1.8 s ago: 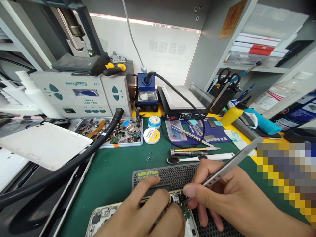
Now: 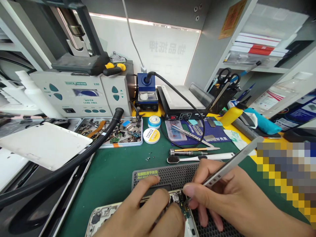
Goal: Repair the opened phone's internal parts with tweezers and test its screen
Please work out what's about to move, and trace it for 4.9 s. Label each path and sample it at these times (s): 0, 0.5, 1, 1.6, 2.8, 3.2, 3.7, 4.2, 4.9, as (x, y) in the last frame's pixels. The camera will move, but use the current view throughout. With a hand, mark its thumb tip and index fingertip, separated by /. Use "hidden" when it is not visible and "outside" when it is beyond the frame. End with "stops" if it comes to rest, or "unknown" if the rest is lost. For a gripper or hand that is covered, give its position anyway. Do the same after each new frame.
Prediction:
left hand: (172, 208)/(172, 221) (173, 207)/(172, 220) (191, 223)/(179, 214) (173, 207)/(172, 220) (175, 210)/(171, 226) (176, 212)/(173, 225) (184, 212)/(178, 218) (173, 210)/(173, 227) (176, 212)/(172, 225)
right hand: (179, 193)/(193, 194) (180, 197)/(194, 196) (181, 194)/(194, 195) (181, 195)/(194, 194) (178, 194)/(194, 195) (178, 196)/(194, 198) (178, 191)/(193, 198) (179, 203)/(195, 202) (183, 190)/(199, 188)

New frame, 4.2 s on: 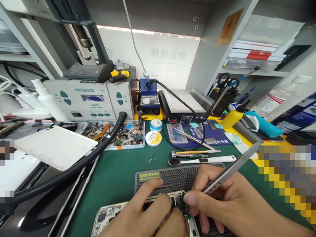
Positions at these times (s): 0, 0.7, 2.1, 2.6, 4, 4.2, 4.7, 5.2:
metal tweezers: (222, 177) (221, 169) (228, 184) (231, 185) (226, 183) stops
left hand: (175, 211)/(175, 228) (177, 212)/(174, 226) (179, 214)/(180, 230) (180, 215)/(180, 229) unknown
right hand: (180, 204)/(196, 203) (183, 191)/(199, 190) (186, 206)/(206, 217) (185, 214)/(210, 217) (184, 209)/(207, 215) (184, 210)/(206, 215) (184, 208)/(207, 215) (183, 203)/(199, 208)

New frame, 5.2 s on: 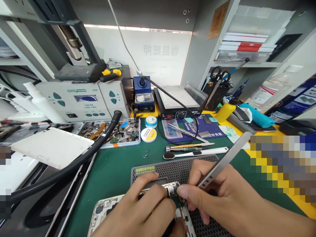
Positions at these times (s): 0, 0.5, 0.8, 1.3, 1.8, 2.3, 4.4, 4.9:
metal tweezers: (216, 170) (216, 168) (213, 163) (217, 151) (225, 153) (206, 162) stops
opened white phone: (142, 216) (141, 216) (142, 217) (141, 215) (142, 216) (141, 220) (151, 212) (150, 213)
left hand: (173, 208)/(175, 224) (173, 207)/(174, 221) (173, 207)/(172, 228) (169, 203)/(170, 223) (161, 202)/(162, 230) (161, 212)/(167, 225) (180, 220)/(175, 214) (181, 220)/(175, 211)
right hand: (176, 192)/(192, 196) (175, 191)/(191, 199) (175, 187)/(192, 191) (184, 159)/(190, 180) (188, 159)/(179, 174) (177, 185)/(187, 182) (174, 178)/(185, 181) (174, 179)/(184, 182)

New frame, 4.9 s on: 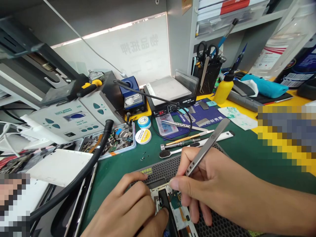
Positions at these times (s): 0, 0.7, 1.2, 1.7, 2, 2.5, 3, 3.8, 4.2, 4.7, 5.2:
metal tweezers: (199, 157) (204, 169) (202, 166) (202, 168) (202, 168) (205, 173) (206, 172) (209, 172) (207, 170) (203, 169) (201, 168)
opened white phone: (145, 219) (149, 221) (149, 222) (149, 223) (149, 224) (148, 225) (147, 227) (144, 228) (144, 229) (145, 229) (148, 229)
left hand: (177, 223)/(172, 213) (156, 219)/(167, 221) (159, 215)/(166, 220) (161, 222)/(169, 222) (160, 219)/(168, 221) (161, 217)/(162, 222) (162, 220)/(157, 234) (160, 218)/(166, 220) (161, 222)/(169, 223) (162, 220)/(157, 232) (157, 227)/(167, 231)
right hand: (167, 180)/(180, 180) (173, 199)/(193, 199) (173, 200)/(191, 198) (175, 200)/(193, 199) (175, 202)/(194, 200) (176, 205)/(194, 206) (175, 210)/(194, 206) (169, 202)/(192, 207) (170, 205)/(189, 204) (165, 212)/(188, 203) (173, 203)/(191, 205)

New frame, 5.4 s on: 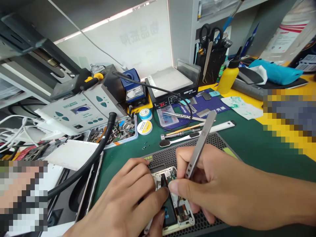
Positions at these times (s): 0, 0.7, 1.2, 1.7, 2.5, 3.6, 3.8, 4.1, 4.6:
metal tweezers: (196, 155) (196, 154) (200, 150) (212, 177) (203, 171) (200, 163) stops
left hand: (156, 201)/(164, 205) (158, 200)/(166, 203) (170, 213)/(169, 205) (160, 210)/(167, 205) (169, 217)/(163, 203) (164, 212)/(172, 203) (166, 216)/(169, 210) (164, 217)/(168, 208) (169, 218)/(170, 207)
right hand: (170, 181)/(184, 186) (170, 178)/(184, 183) (168, 171)/(192, 183) (173, 186)/(201, 201) (175, 202)/(195, 197) (169, 194)/(190, 198) (170, 193)/(189, 196) (169, 192)/(187, 195) (168, 191)/(188, 193)

